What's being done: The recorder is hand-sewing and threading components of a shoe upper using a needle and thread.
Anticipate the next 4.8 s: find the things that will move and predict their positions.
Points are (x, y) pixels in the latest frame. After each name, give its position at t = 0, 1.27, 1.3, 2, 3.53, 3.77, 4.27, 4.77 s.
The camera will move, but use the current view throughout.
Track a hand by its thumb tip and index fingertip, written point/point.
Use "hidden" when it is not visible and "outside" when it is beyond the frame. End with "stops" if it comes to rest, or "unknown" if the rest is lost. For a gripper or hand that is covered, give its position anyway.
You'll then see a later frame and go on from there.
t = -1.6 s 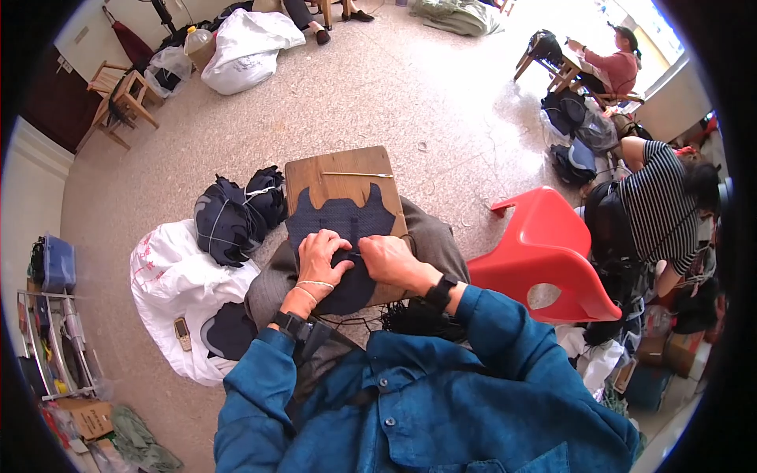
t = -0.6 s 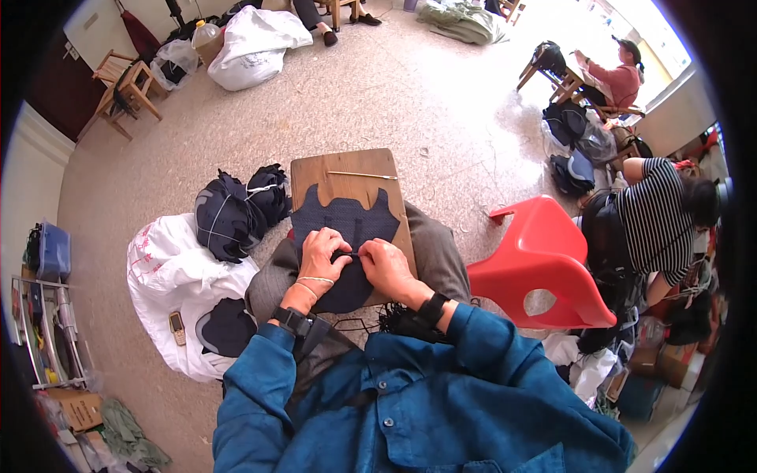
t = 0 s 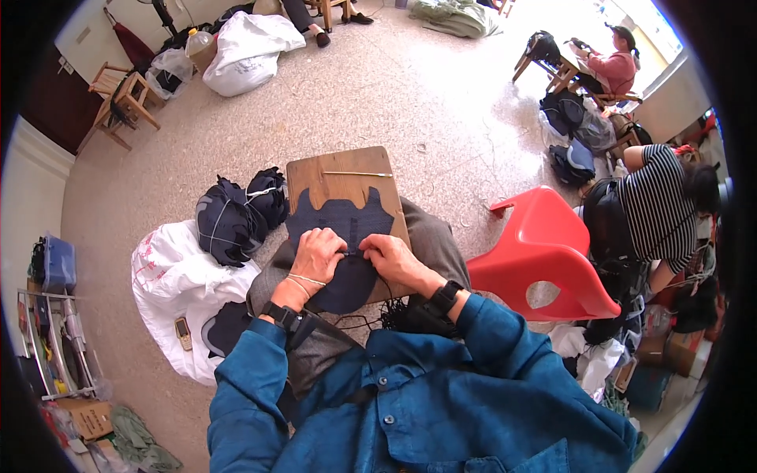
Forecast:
black shoelace: (354, 253) (346, 252) (344, 254) (352, 255) (328, 248) (324, 246) (331, 248) (329, 250)
left hand: (342, 256)/(342, 251) (332, 260)/(331, 247) (327, 260)/(326, 247) (336, 242)/(337, 234) (319, 254)/(316, 255) (316, 257)/(313, 257) (319, 260)/(315, 260) (323, 260)/(318, 258)
right hand: (369, 250)/(364, 246) (359, 253)/(354, 249) (359, 254)/(355, 250) (377, 241)/(368, 232) (342, 252)/(338, 245) (336, 250)/(338, 243) (351, 248)/(351, 242) (342, 245)/(343, 240)

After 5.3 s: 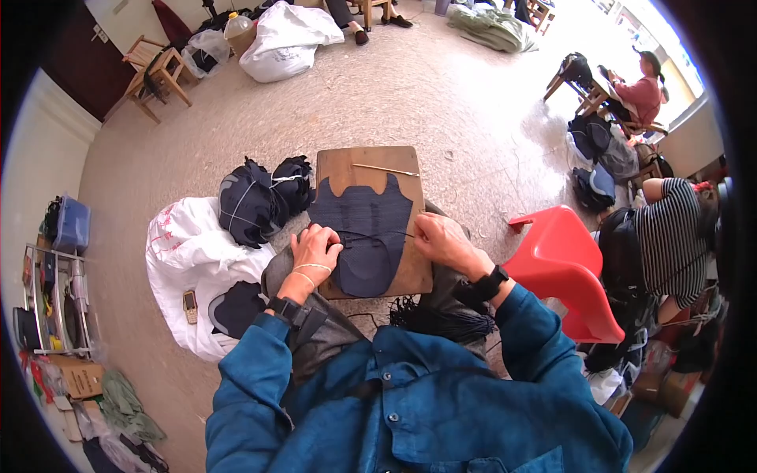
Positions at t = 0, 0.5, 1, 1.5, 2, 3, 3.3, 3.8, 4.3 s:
navy fabric shoe upper: (364, 234) (362, 236) (363, 235) (361, 234) (361, 234) (369, 232) (373, 232) stops
black shoelace: (370, 236) (360, 236) (362, 234) (361, 234) (353, 231) (354, 241) (365, 230) (371, 214) (381, 209)
left hand: (339, 249)/(337, 245) (341, 283)/(346, 279) (337, 256)/(340, 253) (329, 242)/(337, 231) (337, 217)/(344, 217) (354, 228)/(360, 232) (361, 215)/(370, 218) (378, 218)/(385, 224) (386, 220)/(391, 224)
right hand: (421, 234)/(426, 233) (391, 237)/(385, 236) (386, 235)/(380, 233) (396, 220)/(385, 216) (369, 226)/(366, 217) (374, 236)/(381, 231) (375, 238)/(377, 234) (382, 219)/(379, 210) (383, 212)/(377, 210)

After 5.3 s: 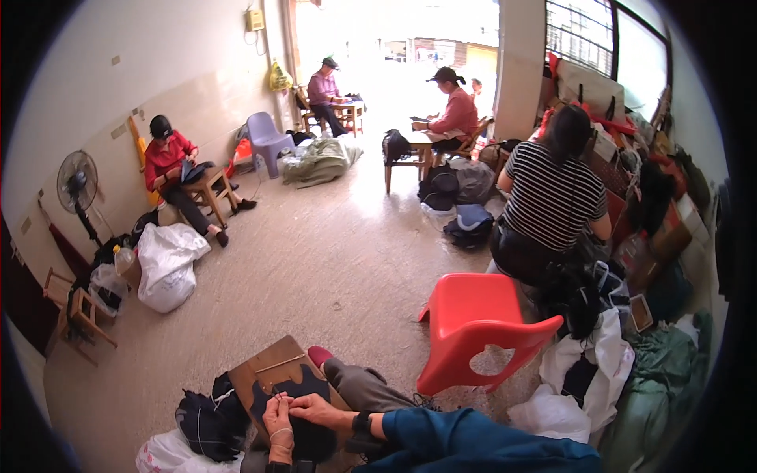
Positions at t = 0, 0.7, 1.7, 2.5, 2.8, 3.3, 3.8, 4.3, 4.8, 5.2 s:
black shoelace: (284, 400) (281, 397) (282, 408) (280, 408) (282, 407) (290, 408) (301, 380) (306, 389) (293, 397) (292, 360)
left hand: (283, 399)/(290, 400) (278, 397)/(286, 398) (305, 433)/(278, 418) (304, 435)/(276, 419) unknown
right hand: (288, 410)/(284, 412) (283, 408)/(283, 412) (283, 407)/(283, 409) (282, 409)/(282, 409) (283, 409)/(284, 408) (291, 402)/(293, 406) (298, 365)/(298, 370) (302, 376)/(302, 381) (279, 368)/(280, 373) (274, 312)/(276, 313)

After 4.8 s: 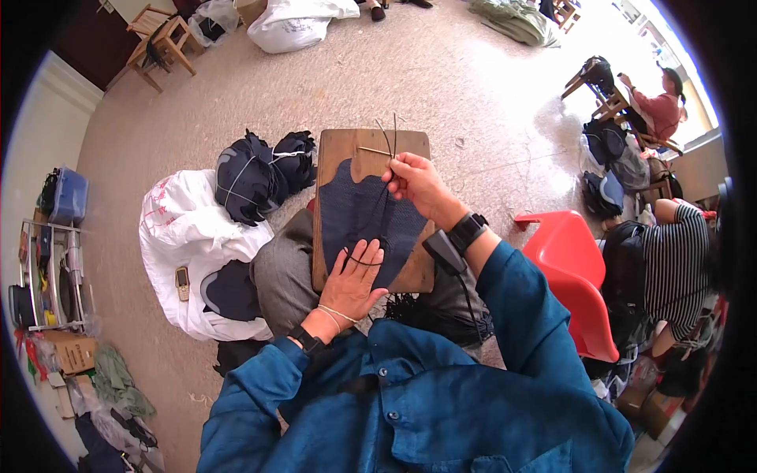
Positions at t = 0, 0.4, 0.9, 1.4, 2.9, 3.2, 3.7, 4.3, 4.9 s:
black shoelace: (383, 201) (408, 161) (413, 162) (383, 178) (377, 192) (377, 194) (372, 199) (369, 208) (369, 208)
right hand: (392, 160)/(390, 166) (428, 100)/(430, 102) (432, 108)/(430, 113) (391, 144)/(385, 150) (378, 226)/(371, 216) (378, 229)/(370, 218) (380, 225)/(371, 218) (369, 222)/(361, 217) (368, 224)/(363, 223)

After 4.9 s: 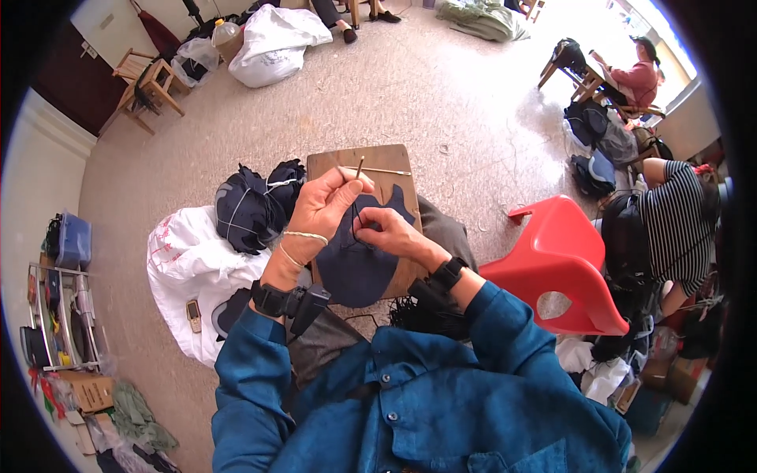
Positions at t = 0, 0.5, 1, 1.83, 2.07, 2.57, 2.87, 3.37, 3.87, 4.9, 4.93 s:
black shoelace: (356, 220) (353, 242) (368, 245) (348, 243) (346, 244) (350, 242) (348, 244) (351, 243) (375, 241) (379, 249) (379, 249)
left hand: (361, 184)/(368, 190) (322, 176)/(332, 174) (330, 233)/(332, 225) (333, 240)/(330, 241) (335, 238)/(333, 239) (336, 237)/(336, 239) (340, 240)/(337, 238) (341, 242)/(338, 241) (365, 240)/(364, 235) (372, 262)/(370, 252) (372, 262)/(370, 252)
right hand: (360, 237)/(355, 236) (387, 198)/(378, 197) (420, 209)/(413, 212) (361, 258)/(363, 253) (362, 260)/(365, 258) (363, 260)/(365, 258) (363, 259)/(365, 258) (363, 256)/(364, 256) (392, 239)/(397, 244) (392, 252)/(399, 255) (392, 252)/(399, 255)

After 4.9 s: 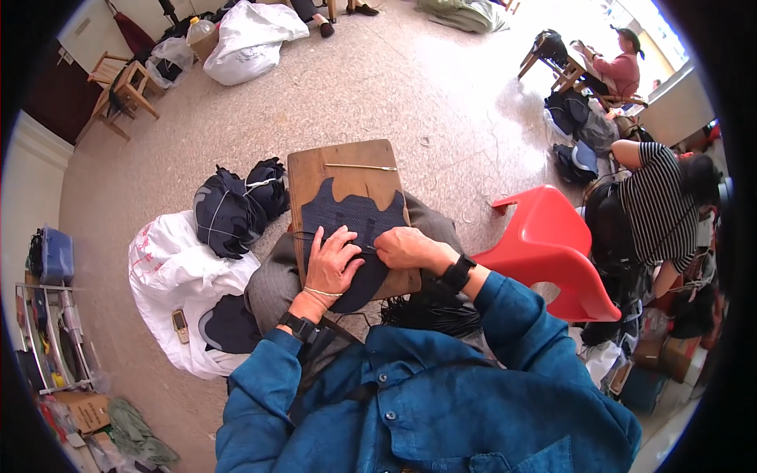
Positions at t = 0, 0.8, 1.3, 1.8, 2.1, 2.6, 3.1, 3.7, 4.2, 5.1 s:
black shoelace: (367, 248) (366, 247) (364, 249) (361, 243) (367, 246) (365, 244) (366, 246) (340, 241) (338, 243) (349, 247)
left hand: (360, 263)/(358, 252) (362, 262)/(358, 251) (361, 262)/(358, 251) (357, 251)/(355, 237) (355, 245)/(356, 235) (351, 243)/(358, 239) (357, 247)/(361, 243) (292, 218)/(289, 219) (287, 229)/(283, 228) (331, 244)/(326, 241)
right hand: (381, 251)/(387, 253) (378, 251)/(385, 253) (373, 251)/(381, 253) (373, 245)/(377, 245) (377, 247)/(382, 247) (379, 243)/(376, 240) (379, 247)/(377, 241) (382, 249)/(377, 241) (381, 247)/(377, 239) (367, 244)/(364, 239)

